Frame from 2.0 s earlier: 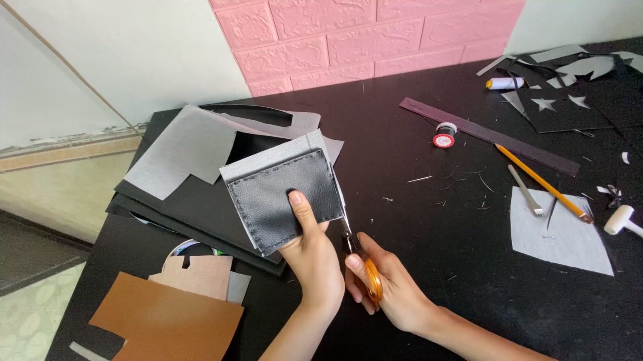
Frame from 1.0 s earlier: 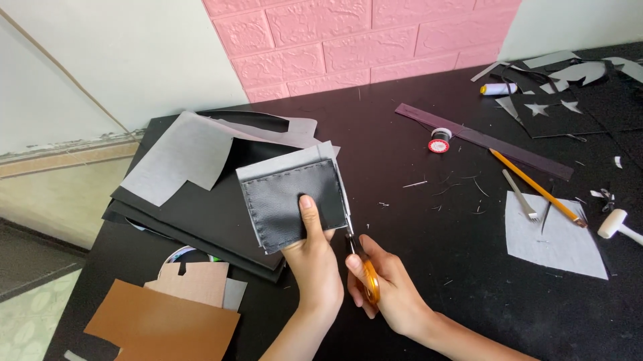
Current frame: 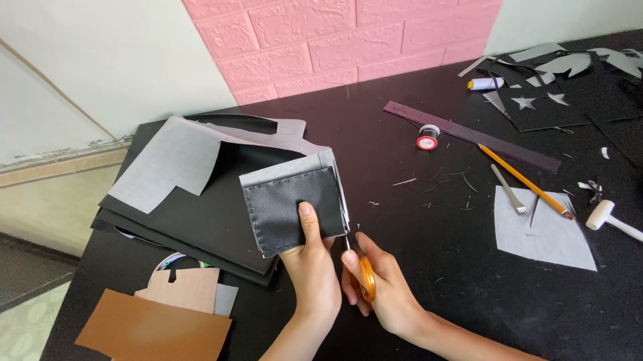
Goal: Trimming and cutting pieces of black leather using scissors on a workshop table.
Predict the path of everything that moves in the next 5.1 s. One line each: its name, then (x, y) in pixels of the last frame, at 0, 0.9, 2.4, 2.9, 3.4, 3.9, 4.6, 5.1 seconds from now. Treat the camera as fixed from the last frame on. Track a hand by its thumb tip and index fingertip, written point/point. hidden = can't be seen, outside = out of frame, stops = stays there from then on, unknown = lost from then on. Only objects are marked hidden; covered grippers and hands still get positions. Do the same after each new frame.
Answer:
orange-handled scissors: (352, 247) (351, 243) (371, 215) (359, 227) (355, 231) (356, 231) (357, 234) (362, 235)
stitched black leather pouch: (294, 211) (294, 209) (307, 190) (283, 187) (276, 187) (271, 188) (276, 193) (291, 199)
plain black leather piece with grey backing: (290, 168) (290, 168) (321, 153) (309, 156) (305, 159) (301, 159) (308, 167) (324, 175)
left hand: (302, 208)/(295, 192) (300, 206)/(296, 194) (317, 188)/(312, 172) (295, 187)/(299, 171) (286, 190)/(278, 171) (281, 191)/(279, 170) (288, 197)/(283, 171) (303, 202)/(302, 176)
right hand: (343, 253)/(353, 269) (341, 250)/(357, 270) (368, 226)/(352, 234) (357, 241)/(364, 254) (354, 249)/(377, 253) (354, 248)/(379, 252) (353, 251)/(381, 256) (359, 251)/(382, 254)

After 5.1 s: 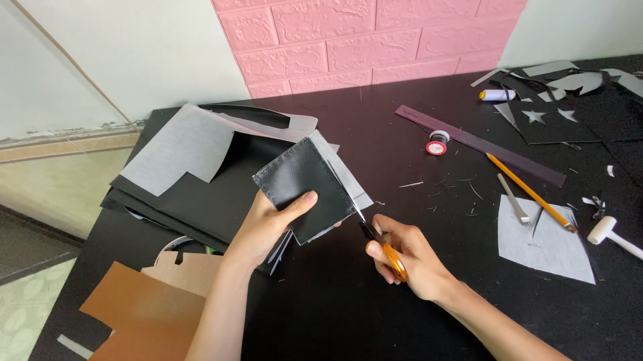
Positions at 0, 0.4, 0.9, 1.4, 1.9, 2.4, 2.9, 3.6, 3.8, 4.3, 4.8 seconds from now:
orange-handled scissors: (370, 231) (364, 229) (371, 230) (369, 230) (373, 229) (378, 228) (375, 227) (377, 225) (376, 224) (379, 220) (385, 212)
stitched black leather pouch: (303, 191) (300, 189) (311, 195) (308, 195) (318, 201) (325, 207) (324, 206) (328, 211) (328, 210) (334, 213) (343, 223)
plain black leather piece with grey backing: (338, 169) (334, 167) (346, 176) (341, 175) (350, 179) (359, 185) (356, 185) (357, 183) (358, 184) (364, 182) hidden
left hand: (316, 193)/(315, 169) (312, 192)/(315, 172) (321, 200)/(320, 175) (318, 199)/(319, 178) (327, 205)/(327, 186) (336, 212)/(335, 189) (333, 210)/(331, 188) (340, 215)/(342, 195) (341, 216)/(341, 194) (347, 220)/(348, 198) (354, 230)/(357, 206)
right hand: (366, 245)/(388, 251) (359, 245)/(386, 251) (364, 244)/(390, 249) (361, 244)/(389, 251) (365, 242)/(390, 247) (369, 239)/(385, 248) (365, 238)/(386, 248) (371, 237)/(385, 252) (370, 238)/(384, 250) (373, 233)/(387, 246) (375, 222)/(384, 236)

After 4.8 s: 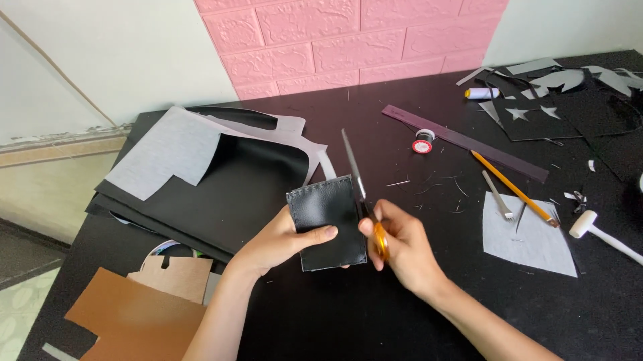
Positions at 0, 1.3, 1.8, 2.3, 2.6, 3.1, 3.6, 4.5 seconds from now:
orange-handled scissors: (370, 211) (382, 184) (360, 215) (379, 234) stops
stitched black leather pouch: (328, 223) (342, 227) (294, 193) (295, 237) (308, 283) (357, 200) (352, 193) (360, 189)
plain black leather piece with grey backing: hidden hidden (298, 193) (309, 232) (313, 250) (357, 199) (351, 201) (359, 196)
left hand: (337, 230)/(341, 205) (329, 206)/(341, 206) (272, 171)/(292, 170) (295, 201)/(300, 212) (300, 206)/(297, 241) (339, 201)/(326, 168) (335, 206)/(325, 161) (319, 193)/(319, 184)
right hand: (360, 221)/(369, 235) (369, 202)/(375, 212) (381, 226)/(382, 220) (346, 236)/(330, 229) (337, 254)/(324, 243) (365, 205)/(369, 185) (374, 195)/(370, 188) (383, 195)/(381, 182)

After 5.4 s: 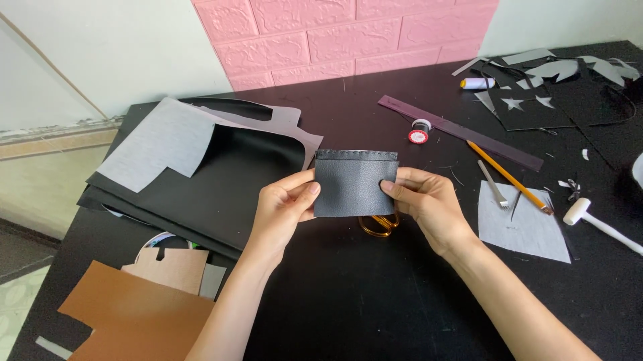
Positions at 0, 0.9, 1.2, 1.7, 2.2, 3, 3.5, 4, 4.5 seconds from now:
stitched black leather pouch: (356, 180) (355, 182) (357, 182) (357, 181) (355, 183) (348, 194) (348, 194) (366, 188) (363, 176)
plain black leather piece with grey backing: (355, 189) (354, 190) (357, 190) (356, 190) (355, 192) (348, 203) (348, 202) (366, 197) (363, 184)
left hand: (315, 189)/(316, 173) (318, 187)/(318, 172) (321, 190)/(320, 174) (321, 189)/(319, 170) (316, 190)/(317, 175) (331, 181)/(334, 189) (338, 177)/(338, 195) (324, 197)/(308, 159) unknown
right hand: (379, 183)/(375, 175) (379, 182)/(372, 178) (385, 177)/(378, 179) (387, 180)/(381, 178) (387, 178)/(379, 174) (382, 185)/(375, 181) (373, 186)/(368, 185) (382, 182)/(379, 183) (385, 168)/(384, 172)

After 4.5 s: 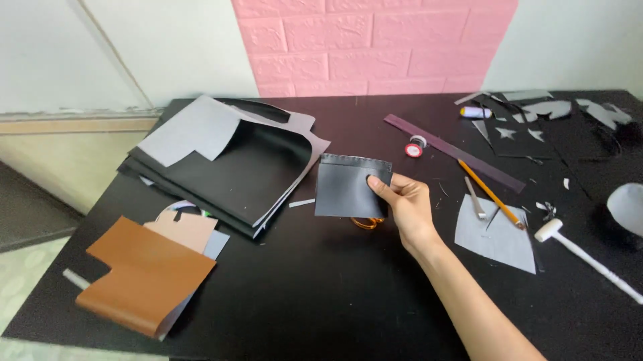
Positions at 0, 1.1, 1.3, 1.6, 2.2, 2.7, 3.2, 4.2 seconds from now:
stitched black leather pouch: (353, 183) (341, 209) (340, 216) (344, 210) (344, 201) (345, 202) (349, 194) (342, 196)
plain black leather piece with grey backing: (353, 191) (342, 217) (340, 224) (345, 218) (345, 211) (345, 211) (350, 203) (341, 205)
right hand: (374, 175)/(373, 179) (357, 200)/(380, 212) (356, 205)/(372, 225) (361, 199)/(358, 207) (361, 193)/(388, 213) (373, 182)/(378, 208) (378, 178)/(395, 204) (371, 184)/(399, 206)

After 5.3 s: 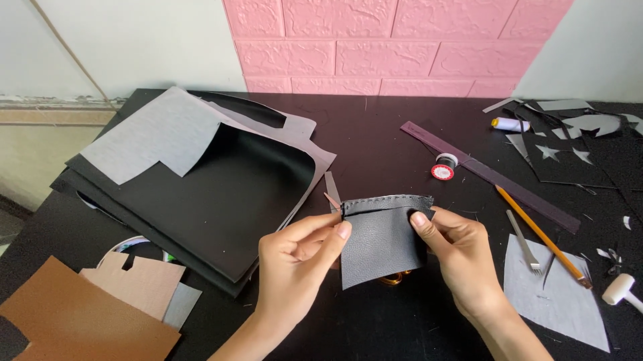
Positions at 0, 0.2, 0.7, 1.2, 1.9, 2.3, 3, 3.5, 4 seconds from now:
stitched black leather pouch: (385, 226) (384, 226) (382, 207) (388, 199) (349, 182) (361, 189) (388, 208) (390, 250) (375, 271)
plain black leather piece with grey backing: (383, 247) (382, 249) (382, 246) (393, 241) (400, 293) (361, 344) stops
left hand: (344, 231)/(347, 217) (342, 228)/(344, 214) (341, 225)/(334, 200) (352, 231)/(341, 229) (319, 204)/(308, 216) (326, 211)/(328, 199) (363, 248)/(362, 212) (353, 250)/(362, 224) (350, 242)/(339, 260)
right hand: (415, 215)/(440, 246) (414, 216)/(443, 246) (416, 215)/(397, 218) (426, 211)/(402, 200) (421, 239)/(397, 238) (422, 216)/(406, 210) (434, 212)/(425, 211) (443, 220)/(420, 192) (412, 233)/(397, 221)

